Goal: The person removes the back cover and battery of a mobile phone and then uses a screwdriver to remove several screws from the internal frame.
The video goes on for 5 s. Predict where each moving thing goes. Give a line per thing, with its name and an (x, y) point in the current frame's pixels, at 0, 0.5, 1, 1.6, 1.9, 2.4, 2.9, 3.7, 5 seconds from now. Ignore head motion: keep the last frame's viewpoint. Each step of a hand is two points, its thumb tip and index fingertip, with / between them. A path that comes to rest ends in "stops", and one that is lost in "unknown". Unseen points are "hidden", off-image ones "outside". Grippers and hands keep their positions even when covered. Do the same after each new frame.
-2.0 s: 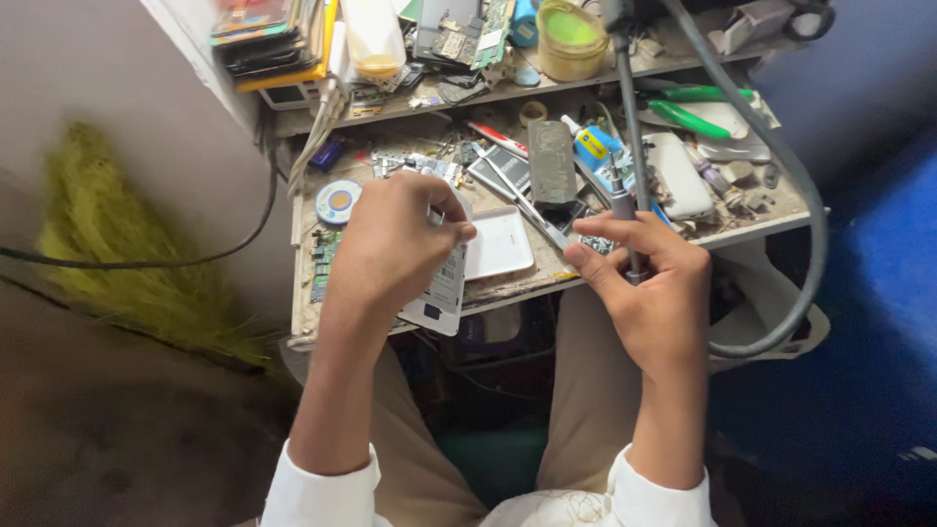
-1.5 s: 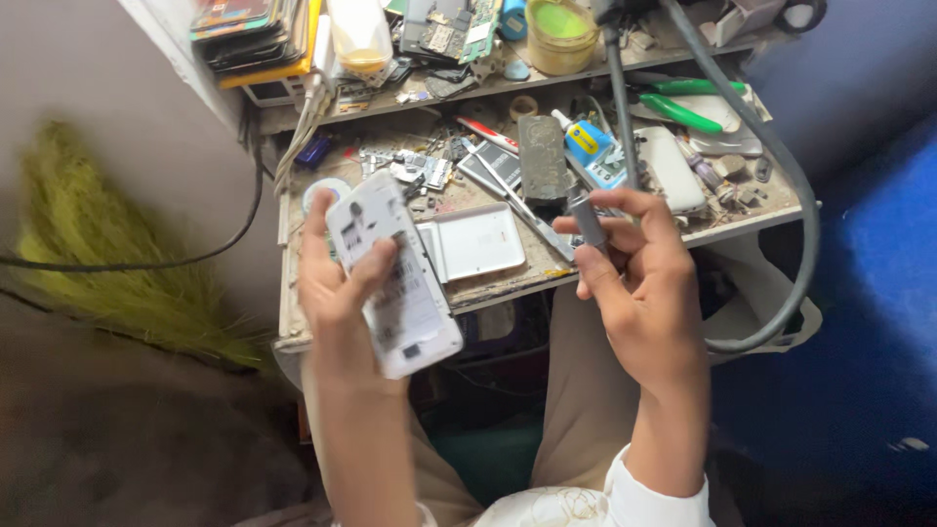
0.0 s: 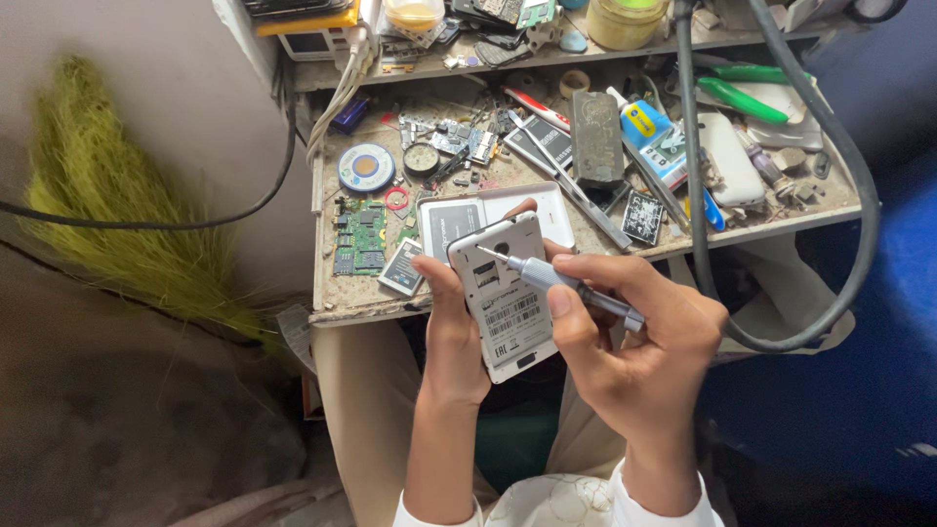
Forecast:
white smartphone with exposed inner frame: (505, 299) (515, 299) (520, 295) stops
silver precision screwdriver: (562, 285) (575, 287) (581, 278) (599, 271) (602, 268) (601, 267) (596, 272) (594, 277) (609, 276)
left hand: (411, 260)/(526, 211) (450, 266)/(526, 206) (466, 266)/(523, 206) (475, 264)/(532, 206) stops
right hand: (561, 288)/(568, 261) (571, 275)/(585, 268) (559, 276)/(577, 254) (566, 282)/(599, 234) (569, 267)/(617, 207) (583, 266)/(661, 178) (564, 269)/(602, 225) (566, 280)/(593, 259) (579, 291)/(596, 256)

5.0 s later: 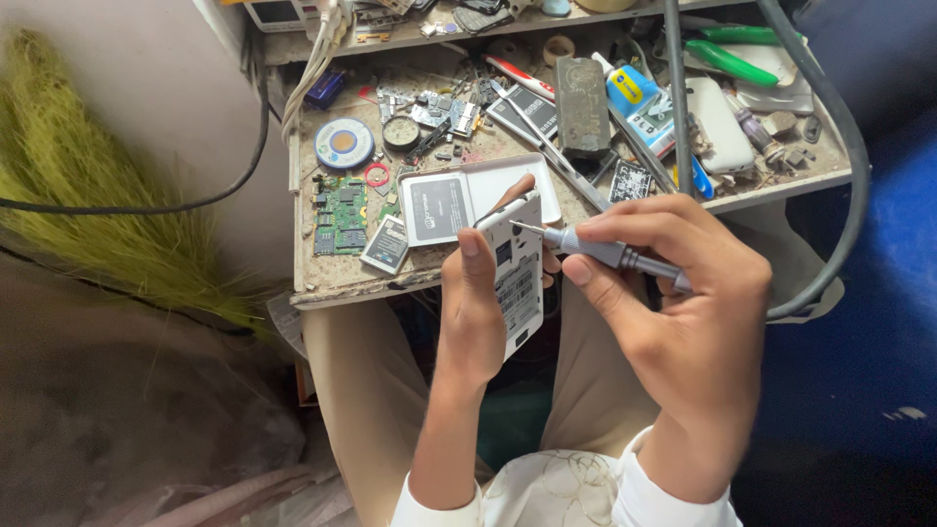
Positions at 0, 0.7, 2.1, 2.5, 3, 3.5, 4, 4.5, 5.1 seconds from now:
white smartphone with exposed inner frame: (515, 274) (442, 247) (514, 143) (510, 146) (465, 293) (496, 340) (487, 350) (488, 335) (481, 327)
silver precision screwdriver: (600, 250) (591, 199) (585, 202) (585, 204) (608, 197) (595, 232) (614, 239) (580, 229) (573, 218)
left hand: (461, 240)/(526, 183) (475, 210)/(469, 187) (481, 185)/(489, 147) (471, 196)/(478, 159) (347, 228)/(475, 211) (402, 283)/(506, 271) (402, 301)/(500, 280) (408, 282)/(511, 268) (397, 273)/(508, 264)
right hand: (570, 267)/(587, 229) (566, 201)/(584, 181) (564, 203)/(574, 183) (563, 206)/(573, 185) (620, 199)/(641, 163) (604, 236)/(655, 171) (606, 254)/(669, 182) (565, 249)/(630, 167) (562, 237)/(634, 145)

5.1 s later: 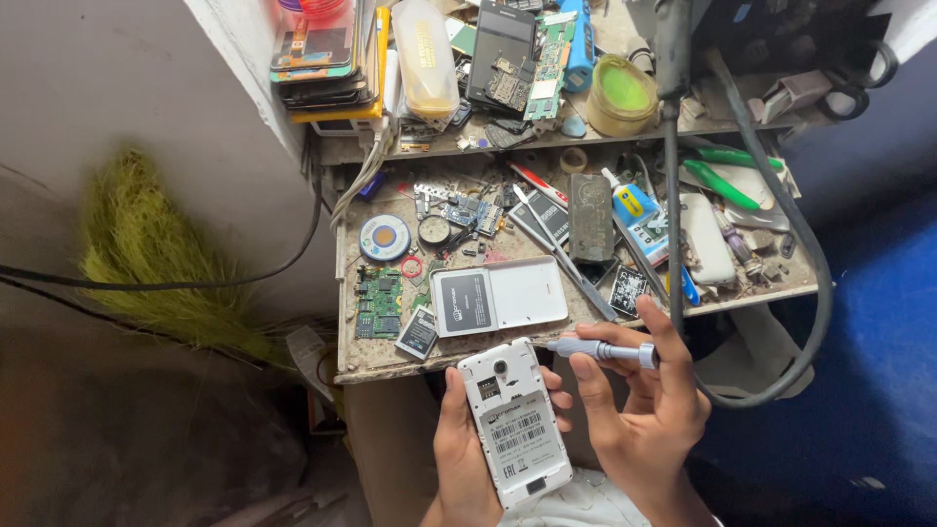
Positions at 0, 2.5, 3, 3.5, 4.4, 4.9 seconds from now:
white smartphone with exposed inner frame: (514, 422) hidden hidden hidden (551, 397) (548, 400)
silver precision screwdriver: (594, 350) hidden hidden hidden (628, 326) (626, 324)
right hand: (585, 361)/(645, 301) (463, 331)/(470, 322) (469, 323)/(475, 314) (488, 306)/(494, 296) (610, 335)/(629, 301) (603, 335)/(610, 293)

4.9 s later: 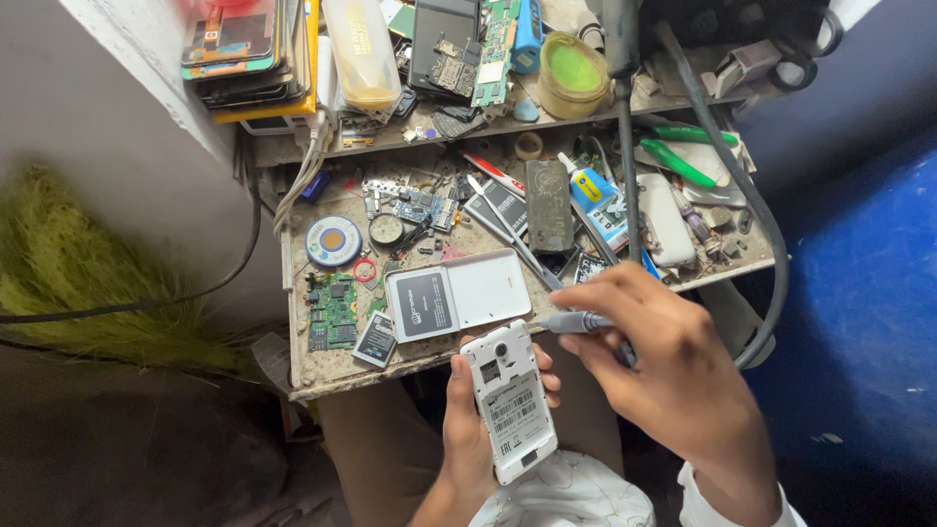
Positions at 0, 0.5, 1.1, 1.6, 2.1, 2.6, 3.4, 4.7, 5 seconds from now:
white smartphone with exposed inner frame: (509, 401) (510, 404) (508, 407) (505, 407) (477, 384) (499, 354) (449, 340) (488, 417) (491, 413)
silver precision screwdriver: (583, 322) (584, 326) (582, 329) (577, 329) (589, 305) (581, 284) (608, 281) (591, 375) (589, 395)
left hand: (449, 357)/(529, 343) (449, 361)/(531, 346) (445, 362)/(531, 348) (442, 363)/(527, 348) (478, 343)/(435, 285) (525, 309)/(522, 284) (486, 293)/(481, 275) (391, 339)/(501, 319) (393, 340)/(504, 310)
right hand: (560, 335)/(565, 290) (562, 352)/(569, 259) (561, 342)/(567, 278) (566, 344)/(560, 291) (572, 316)/(585, 273) (575, 299)/(582, 250) (601, 289)/(611, 248) (586, 394)/(598, 363) (577, 409)/(591, 373)

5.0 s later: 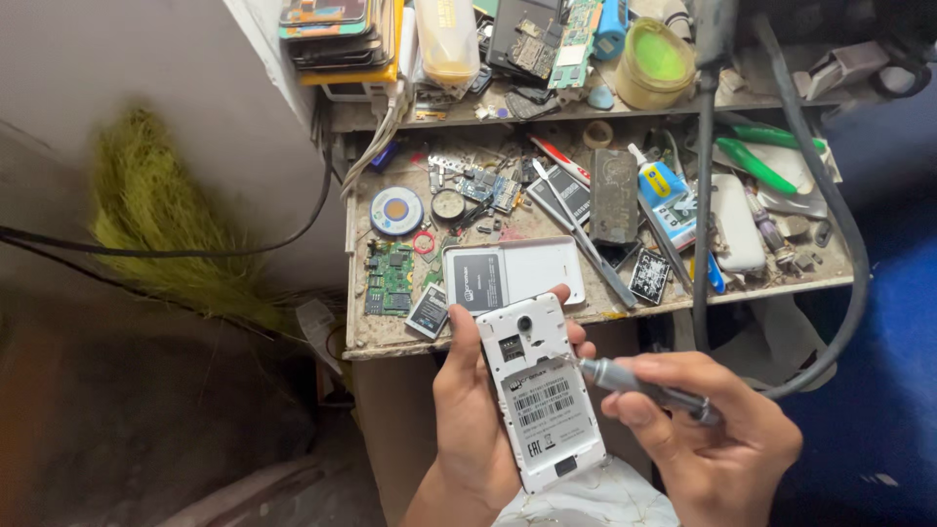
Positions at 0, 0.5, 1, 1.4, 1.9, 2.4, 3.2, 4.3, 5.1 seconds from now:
silver precision screwdriver: (641, 386) (608, 414) (609, 415) (604, 410) (621, 403) (597, 395) (599, 406) (617, 402) (617, 401)
left hand: (452, 309)/(562, 294) (460, 313)/(573, 285) (465, 315)/(569, 282) (473, 321)/(547, 280) (485, 328)/(564, 299) (491, 329)/(562, 303) (482, 354)/(556, 310) (473, 338)/(561, 312) (471, 338)/(559, 307)
right hand: (627, 399)/(645, 366) (600, 418)/(623, 390) (602, 414)/(623, 393) (597, 406)/(614, 389) (593, 408)/(607, 388) (606, 416)/(599, 380) (591, 400)/(599, 387) (596, 421)/(607, 385) (603, 417)/(616, 388)

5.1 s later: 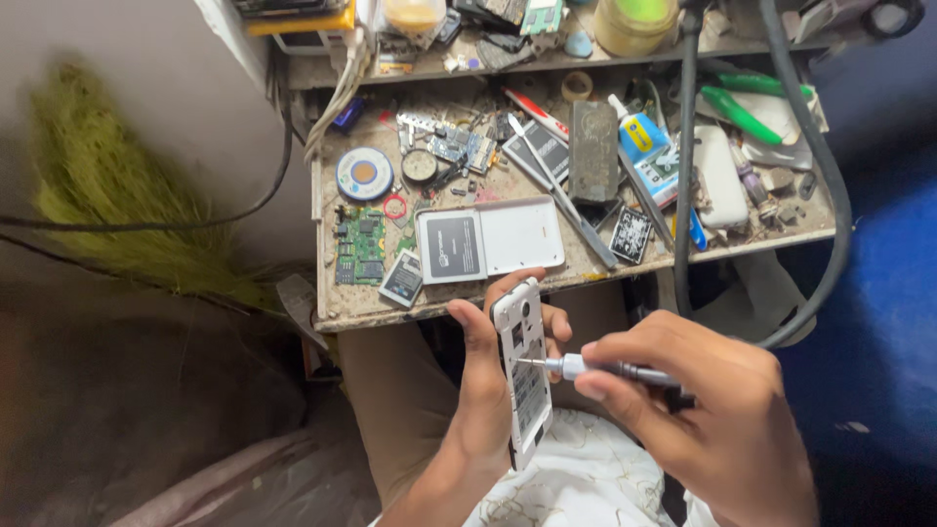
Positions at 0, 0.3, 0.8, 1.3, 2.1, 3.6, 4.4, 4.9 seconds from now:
silver precision screwdriver: (603, 369) (617, 383) (603, 369) (594, 367) (593, 362) (590, 367) (596, 361) (578, 364)
left hand: (449, 310)/(543, 273) (461, 313)/(555, 277) (453, 306)/(545, 275) (448, 301)/(541, 270) (449, 301)/(540, 271) (459, 303)/(546, 278) (458, 304)/(545, 277) (469, 303)/(555, 277)
right hand: (589, 385)/(603, 355) (592, 405)/(607, 351) (583, 390)/(593, 340) (582, 380)/(596, 334) (578, 379)/(588, 341) (583, 381)/(567, 342) (576, 383)/(600, 349) (580, 389)/(584, 357)

